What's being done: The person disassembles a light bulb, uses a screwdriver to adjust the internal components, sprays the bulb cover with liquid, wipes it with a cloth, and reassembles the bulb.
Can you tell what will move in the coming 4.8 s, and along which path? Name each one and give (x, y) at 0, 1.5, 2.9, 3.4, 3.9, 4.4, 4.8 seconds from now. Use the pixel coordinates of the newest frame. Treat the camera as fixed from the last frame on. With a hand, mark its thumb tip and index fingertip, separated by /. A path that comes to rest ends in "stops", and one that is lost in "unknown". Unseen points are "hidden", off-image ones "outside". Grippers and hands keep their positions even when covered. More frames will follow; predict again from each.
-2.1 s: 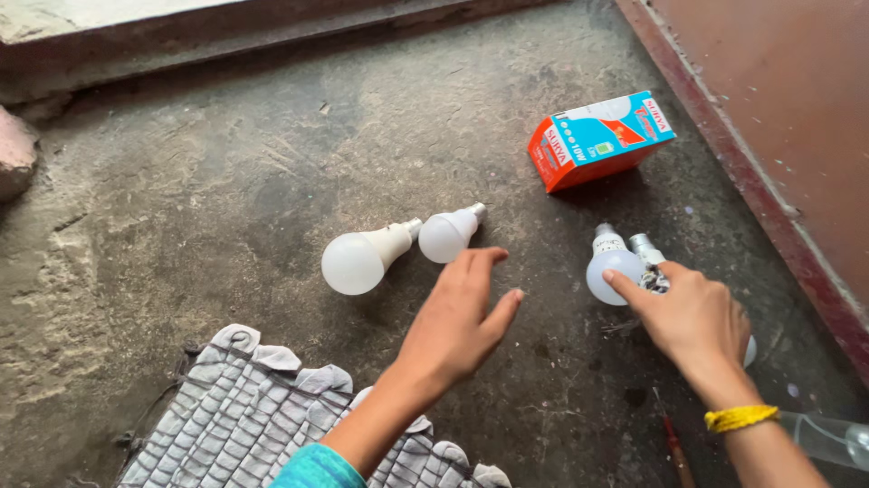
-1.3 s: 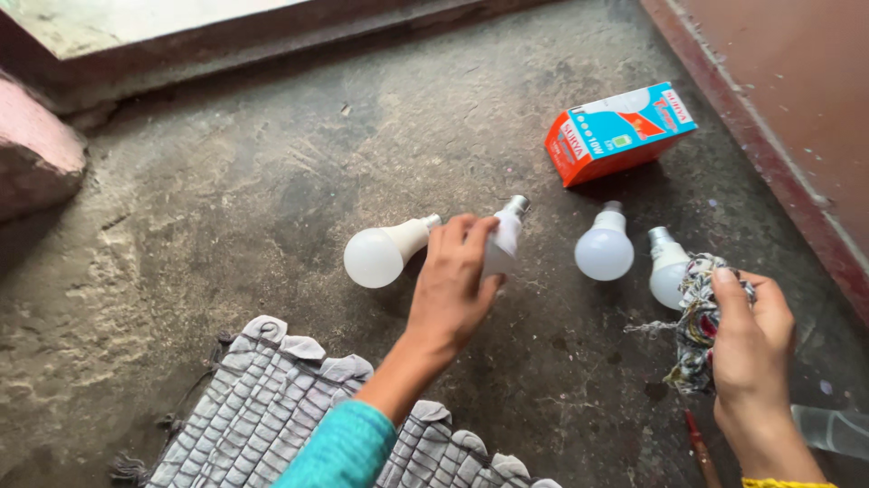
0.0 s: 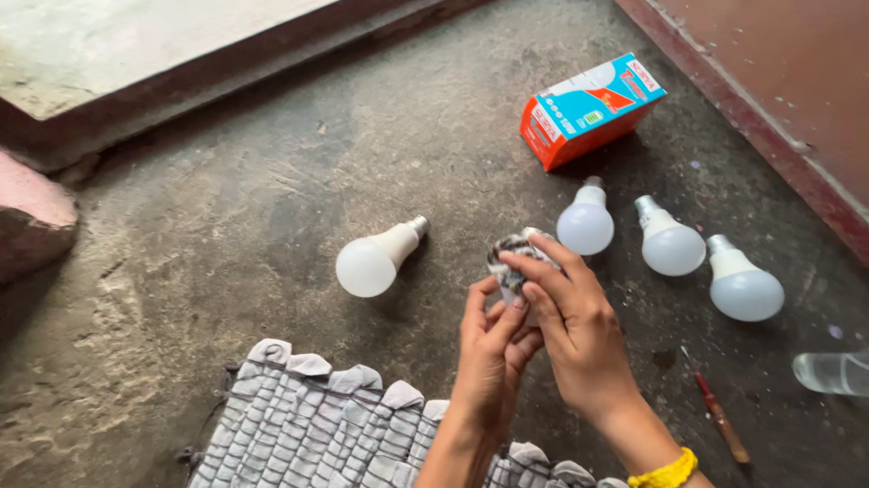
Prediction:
white LED bulb body: (512, 289) (604, 307) (577, 326) (605, 352) (602, 375) (595, 360) (614, 345)
frosted bulb cover dome: hidden (584, 329) (598, 358) (645, 364) (644, 403) (634, 387) (651, 374)
patterned grey cloth rag: (516, 258) (718, 335) (607, 430) stops
left hand: (517, 295)/(512, 272) (564, 297)/(570, 285) (561, 348)/(554, 325) (605, 327)/(584, 327) (588, 325)/(586, 343) (581, 301)/(569, 321) (616, 284)/(600, 309)
right hand: (534, 283)/(514, 256) (791, 308)/(733, 292) (582, 359)/(583, 318) (666, 336)/(620, 343) (595, 399)/(649, 374) (654, 380)/(626, 345) (691, 340)/(634, 325)

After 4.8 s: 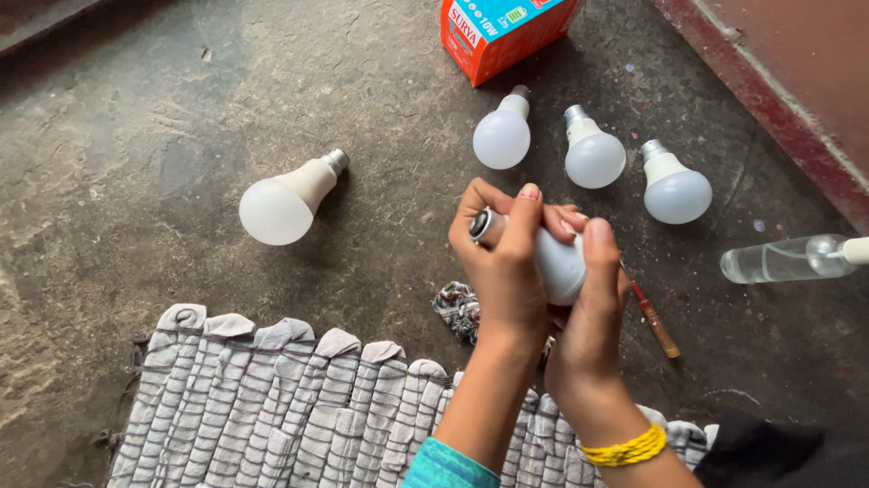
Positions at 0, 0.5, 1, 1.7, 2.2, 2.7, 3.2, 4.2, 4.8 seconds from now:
white LED bulb body: (532, 247) (506, 303) (509, 283) (494, 287) (522, 298) (480, 287) (485, 295) (560, 262) (562, 256)
frosted bulb cover dome: (568, 268) (574, 322) (623, 285) (551, 250) (551, 250) (551, 250) (551, 250) (637, 228) (631, 223)
orange-handled screwdriver: (650, 314) (650, 314) (650, 314) (650, 314) (650, 314) (535, 340) (619, 362) (686, 233) (664, 244)
left hand: (532, 184)/(518, 213) (501, 246)/(505, 260) (476, 245)/(504, 255) (457, 252)/(510, 260) (494, 251)/(535, 275) (447, 246)/(477, 259) (476, 261)/(455, 255) (589, 300)/(544, 223) (583, 293)/(552, 223)
right hand: (609, 232)/(558, 228) (553, 326)/(557, 278) (660, 289)/(625, 260) (556, 273)/(584, 223) (652, 297)/(640, 275) (512, 363)/(525, 318) (593, 366)/(606, 323) (652, 230)/(655, 204) (611, 269)/(633, 257)

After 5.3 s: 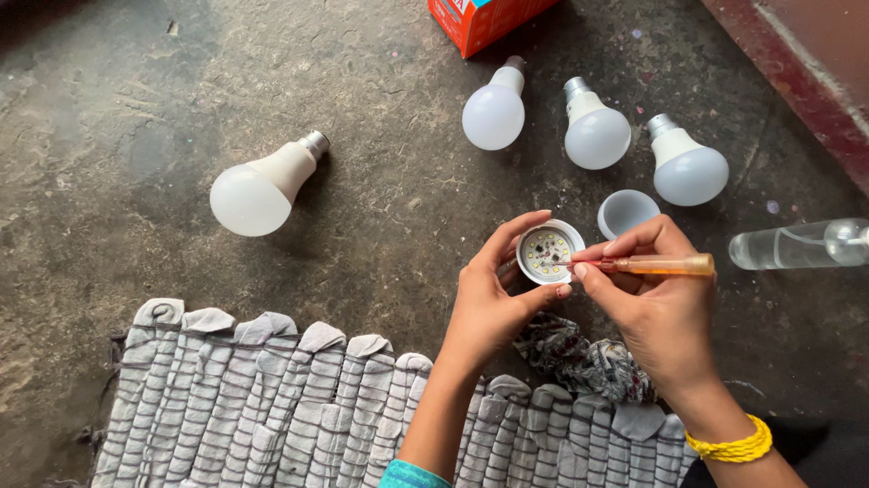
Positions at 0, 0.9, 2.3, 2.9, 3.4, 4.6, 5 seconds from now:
orange-handled screwdriver: (641, 266) (653, 245) (634, 236) (608, 225) (646, 246) (652, 245) (655, 240)
left hand: (569, 292)/(545, 215) (570, 297)/(557, 216) (572, 297)/(562, 217) (570, 304)/(566, 220) (571, 310)/(575, 226) (573, 300)/(571, 214) (576, 298)/(572, 215)
right hand: (585, 263)/(609, 253) (598, 256)/(618, 241) (570, 254)/(604, 240) (567, 265)/(582, 242) (593, 273)/(610, 268) (579, 259)/(611, 251) (578, 256)/(612, 246)

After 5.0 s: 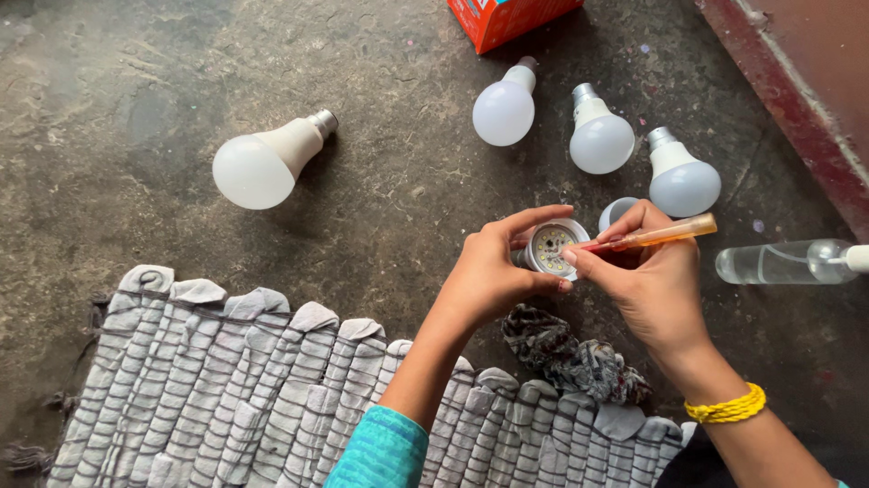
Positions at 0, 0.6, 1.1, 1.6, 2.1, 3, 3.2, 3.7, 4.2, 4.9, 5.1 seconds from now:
orange-handled screwdriver: (646, 239) (643, 245) (636, 235) (650, 233) (666, 242) (655, 246) (642, 235) (634, 228) (646, 239) (679, 250) (669, 249)
right hand: (572, 250)/(605, 243) (567, 254)/(599, 251) (572, 264)/(601, 255) (590, 257)/(609, 248) (593, 248)/(621, 240) (577, 252)/(608, 254) (572, 250)/(600, 247) (573, 255)/(598, 247) (582, 264)/(612, 263) (610, 257)/(632, 247) (595, 259)/(621, 249)

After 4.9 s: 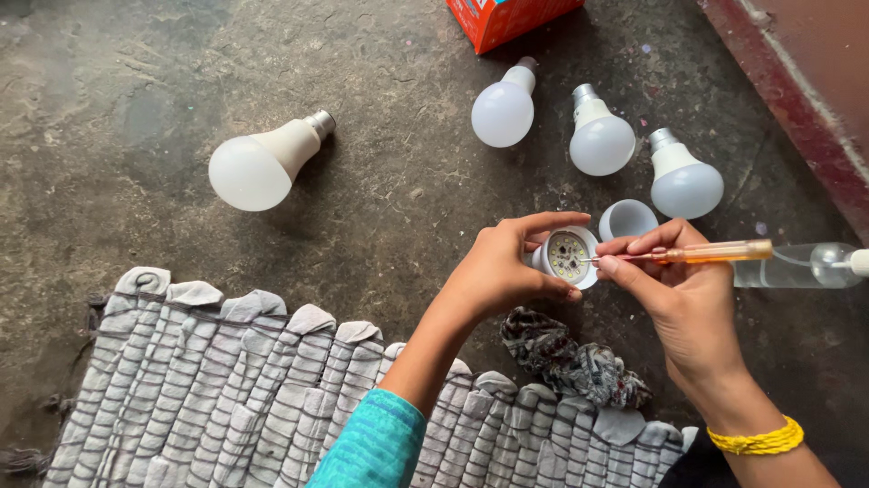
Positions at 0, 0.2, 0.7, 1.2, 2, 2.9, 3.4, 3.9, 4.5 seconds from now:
orange-handled screwdriver: (682, 255) (672, 254) (658, 256) (655, 257) (641, 255) (690, 243) (676, 280) (669, 266) (658, 256)
right hand: (612, 260)/(634, 251) (597, 262)/(623, 253) (587, 262)/(607, 256) (584, 262)/(606, 265) (583, 280)/(606, 276) (610, 255)/(629, 249) (625, 258)/(627, 255) (611, 263)/(634, 256) (595, 256)/(630, 252)

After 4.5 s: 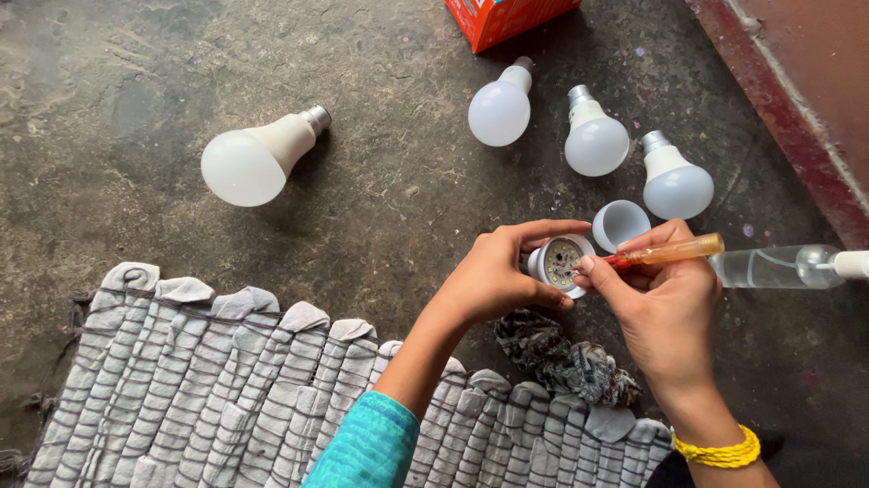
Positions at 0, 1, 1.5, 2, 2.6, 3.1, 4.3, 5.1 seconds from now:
orange-handled screwdriver: (652, 255) (617, 251) (666, 248) (655, 271) (671, 271) (569, 266) (567, 261) (567, 274)
right hand: (590, 255)/(624, 251) (568, 266)/(587, 268) (606, 255)/(632, 244) (591, 260)/(622, 256) (605, 256)/(602, 244) (587, 280)/(576, 255) (560, 274)/(570, 253) (567, 282)/(567, 264)

